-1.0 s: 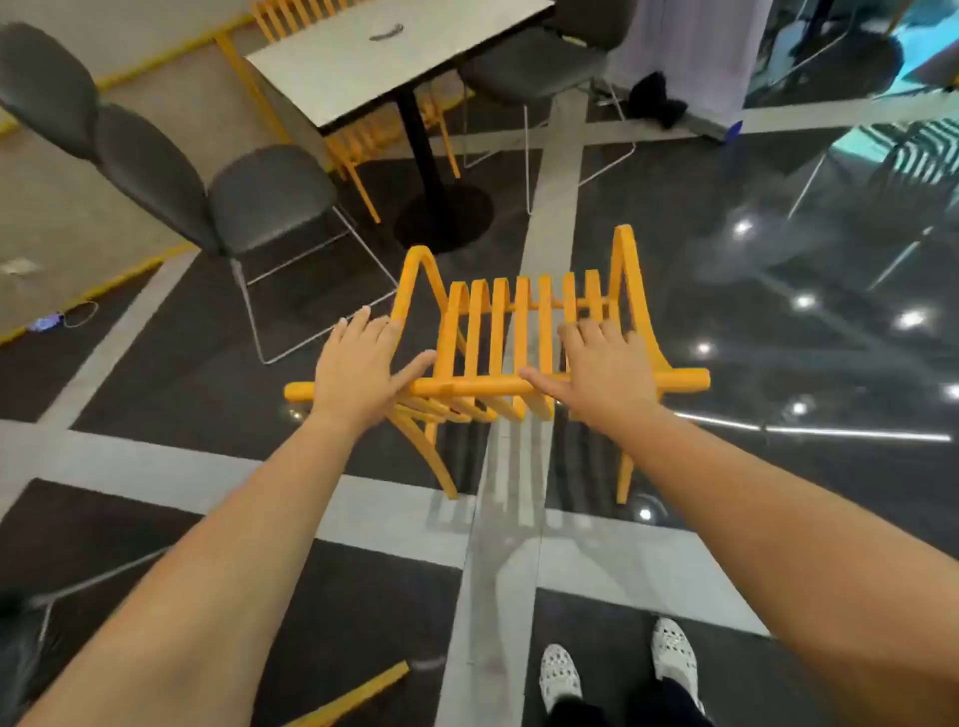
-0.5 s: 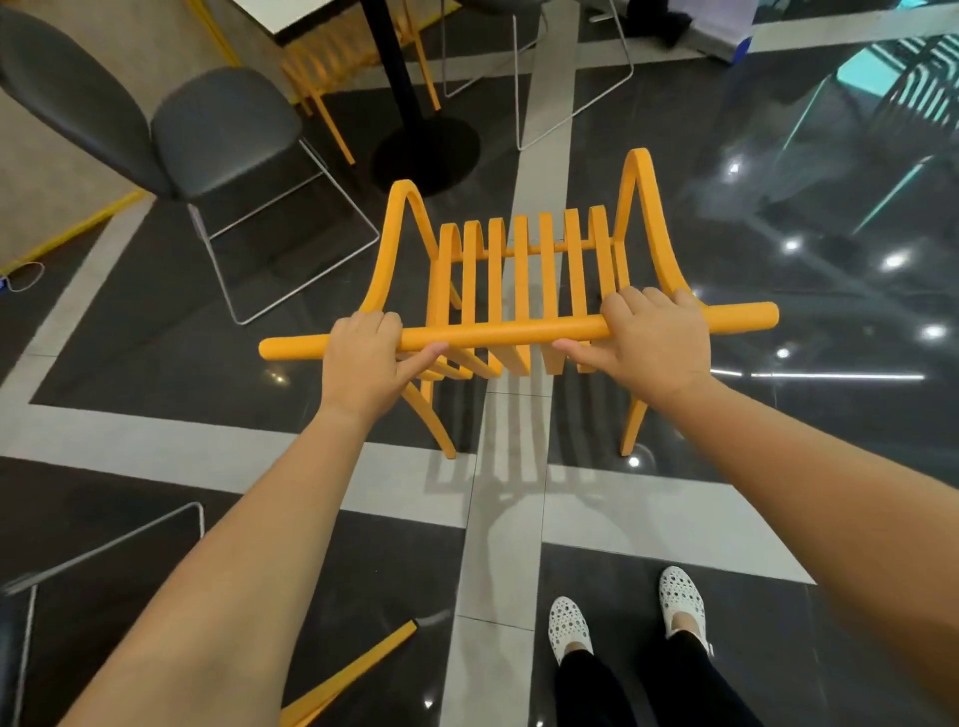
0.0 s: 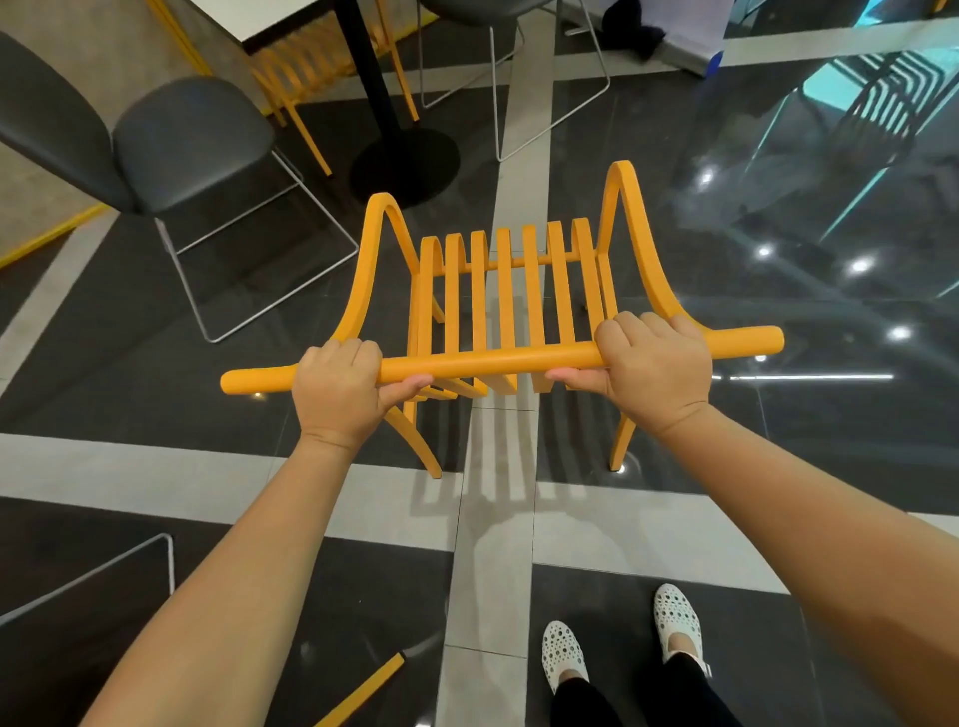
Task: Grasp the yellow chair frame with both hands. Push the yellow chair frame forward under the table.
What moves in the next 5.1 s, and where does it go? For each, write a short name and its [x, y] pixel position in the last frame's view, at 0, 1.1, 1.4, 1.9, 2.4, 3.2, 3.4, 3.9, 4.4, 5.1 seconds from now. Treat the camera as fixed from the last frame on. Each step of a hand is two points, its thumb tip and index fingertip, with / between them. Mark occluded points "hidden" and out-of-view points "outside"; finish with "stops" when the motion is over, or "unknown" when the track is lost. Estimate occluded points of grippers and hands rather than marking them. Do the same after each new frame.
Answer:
yellow slatted armchair: [505, 315] [512, 203] [528, 142] [546, 73] [553, 21] outside outside outside outside outside
left hand: [424, 362]/[365, 376] [443, 244]/[390, 266] [470, 180]/[418, 207] [500, 106]/[452, 144] [518, 50]/[477, 96] [503, 5]/[470, 55] [501, 1]/[467, 53] outside/[472, 45] outside/[487, 28] outside/[445, 35]
right hand: [554, 364]/[617, 351] [552, 240]/[608, 230] [569, 173]/[618, 162] [581, 91]/[620, 78] [589, 31]/[615, 25] outside outside outside outside outside

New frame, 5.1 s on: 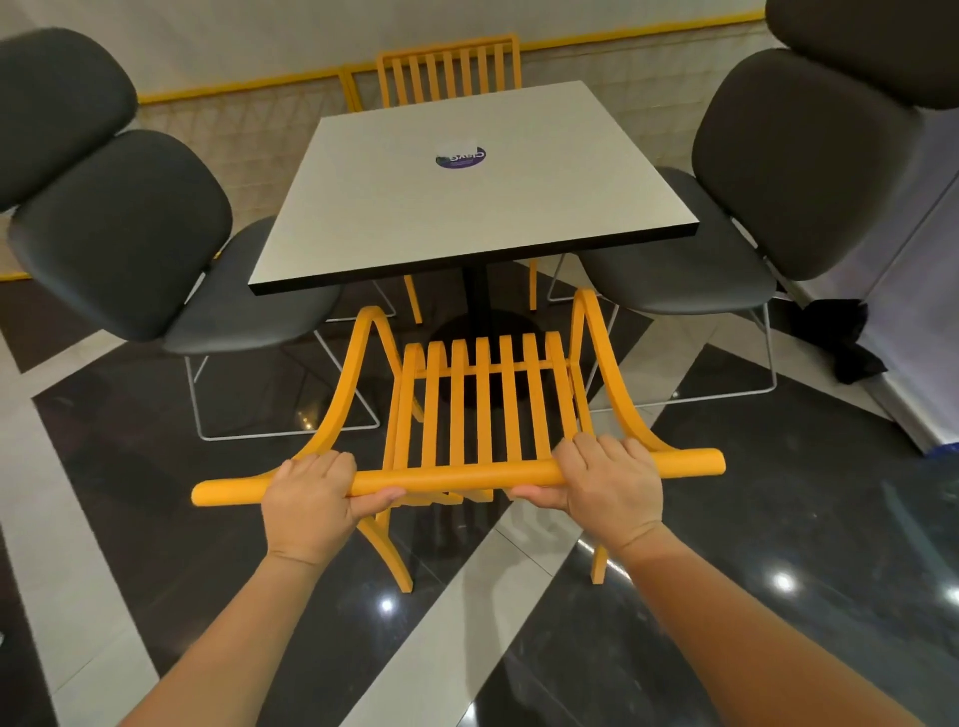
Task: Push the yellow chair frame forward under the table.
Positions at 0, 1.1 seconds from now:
yellow slatted armchair: [479, 427] [473, 389]
left hand: [399, 473]/[342, 489] [411, 417]/[360, 440]
right hand: [516, 480]/[573, 463] [518, 415]/[572, 408]

